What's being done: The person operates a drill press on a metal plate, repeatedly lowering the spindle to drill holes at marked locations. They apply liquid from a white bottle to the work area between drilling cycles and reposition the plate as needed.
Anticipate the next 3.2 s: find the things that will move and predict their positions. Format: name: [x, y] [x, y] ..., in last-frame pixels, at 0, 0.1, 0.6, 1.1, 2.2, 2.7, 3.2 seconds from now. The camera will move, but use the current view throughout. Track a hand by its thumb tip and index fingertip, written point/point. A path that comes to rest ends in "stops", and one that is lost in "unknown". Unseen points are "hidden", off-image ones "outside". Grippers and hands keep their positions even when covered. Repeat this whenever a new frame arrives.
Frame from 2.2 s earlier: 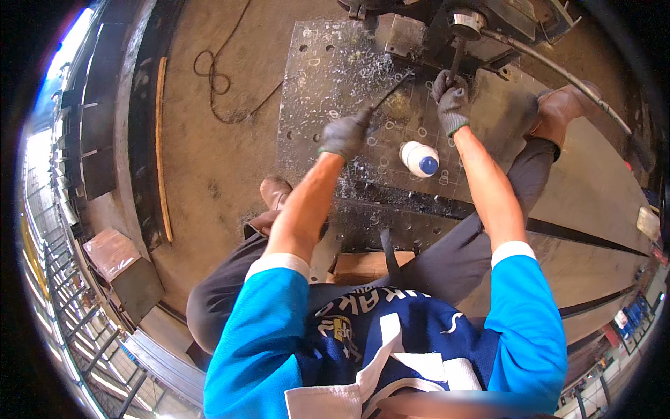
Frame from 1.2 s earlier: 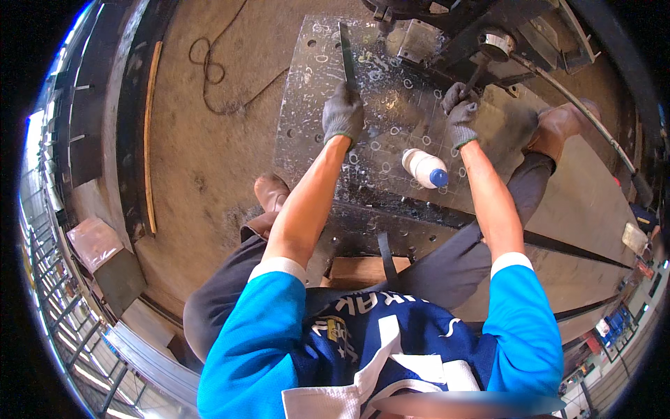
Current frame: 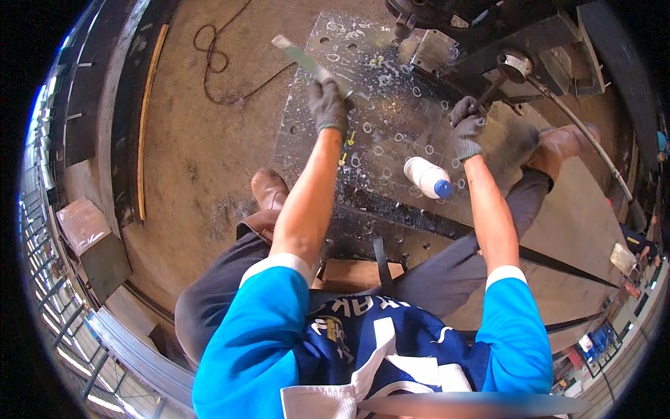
flat metal strip: [309, 65] [362, 58] [365, 61] [360, 92] [322, 85] [357, 117] [357, 117]
drill press feed lever: [514, 66] [514, 66] [519, 67] [524, 68] [499, 52] [486, 47] [486, 36]
left hand: [332, 75]/[335, 77] [372, 73]/[373, 79] [368, 81]/[365, 81] [335, 107]/[338, 102] [327, 110]/[324, 107] [335, 92]/[301, 81] unknown
right hand: [470, 106]/[461, 113] [471, 106]/[461, 113] [474, 105]/[465, 113] [476, 104]/[468, 114] [476, 99]/[469, 106] [514, 129]/[512, 125] [515, 116]/[516, 110]

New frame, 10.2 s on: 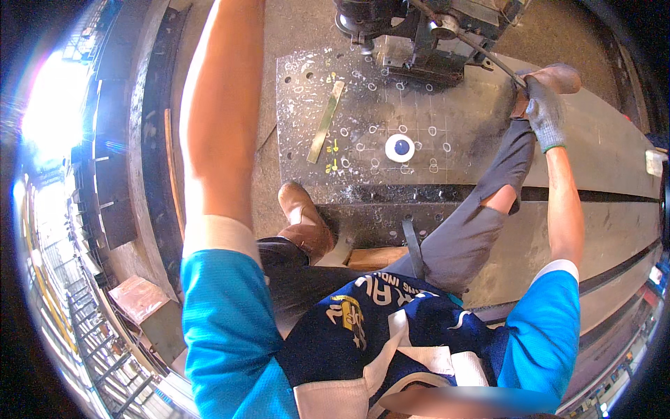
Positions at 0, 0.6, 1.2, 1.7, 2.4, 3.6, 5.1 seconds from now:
right hand: [528, 92]/[525, 80] [497, 23]/[493, 24] [508, 34]/[506, 39] [477, 127]/[468, 106] [419, 136]/[404, 136] [410, 142]/[398, 138] [403, 144]/[401, 132]

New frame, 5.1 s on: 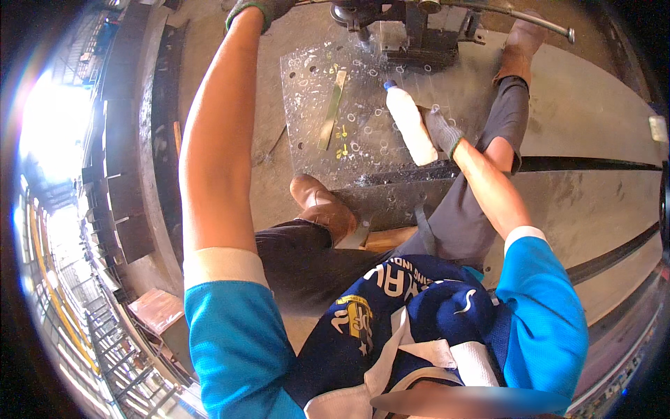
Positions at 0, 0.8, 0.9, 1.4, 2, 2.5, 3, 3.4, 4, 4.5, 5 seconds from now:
white bottle with blue cap: [411, 125] [410, 125] [410, 125] [411, 125] [407, 124] [407, 127] [405, 127] [398, 120] [569, 110] [500, 83] [396, 114]
drill press feed lever: [429, 4] [430, 0] [429, 0] [428, 1] [428, 3] [446, 7] [389, 0] [423, 0] outside outside [427, 3]
right hand: [410, 125]/[406, 114] [409, 114]/[399, 114] [406, 117]/[397, 114] [408, 122]/[407, 118] [410, 120]/[405, 117] [409, 117]/[402, 117] [404, 119]/[400, 116] [402, 118]/[401, 109] [462, 58]/[457, 23] [431, 61]/[424, 35] [398, 99]/[385, 105]

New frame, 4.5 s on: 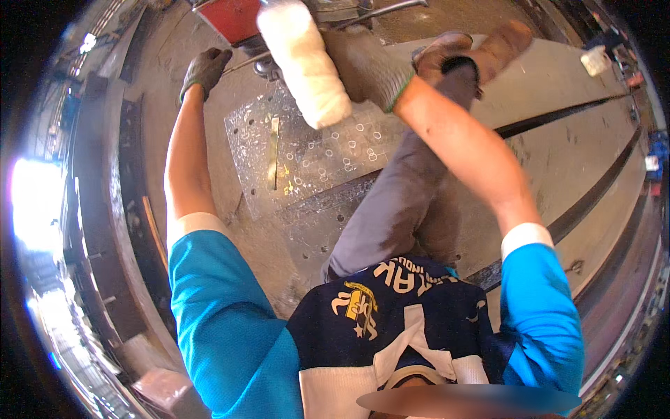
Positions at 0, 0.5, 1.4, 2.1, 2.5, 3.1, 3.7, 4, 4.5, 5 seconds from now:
white bottle with blue cap: [305, 65] [325, 143] [335, 125] [343, 136] [339, 136] [347, 141] stops
drill press feed lever: [351, 21] [323, 38] [318, 37] [317, 37] [319, 37] [322, 38] stops
left hand: [231, 51]/[227, 52] [234, 54]/[226, 55] [233, 52]/[226, 61] [233, 52]/[227, 61] [233, 53]/[226, 62] [236, 57]/[229, 64] stops
right hand: [306, 80]/[299, 63] [324, 129]/[315, 137] [334, 108]/[325, 122] [343, 114]/[333, 133] [338, 117]/[327, 129] [340, 125]/[336, 138] [338, 122]/[330, 135] [338, 118]/[329, 131] [341, 122]/[337, 136] [340, 121]/[336, 134]

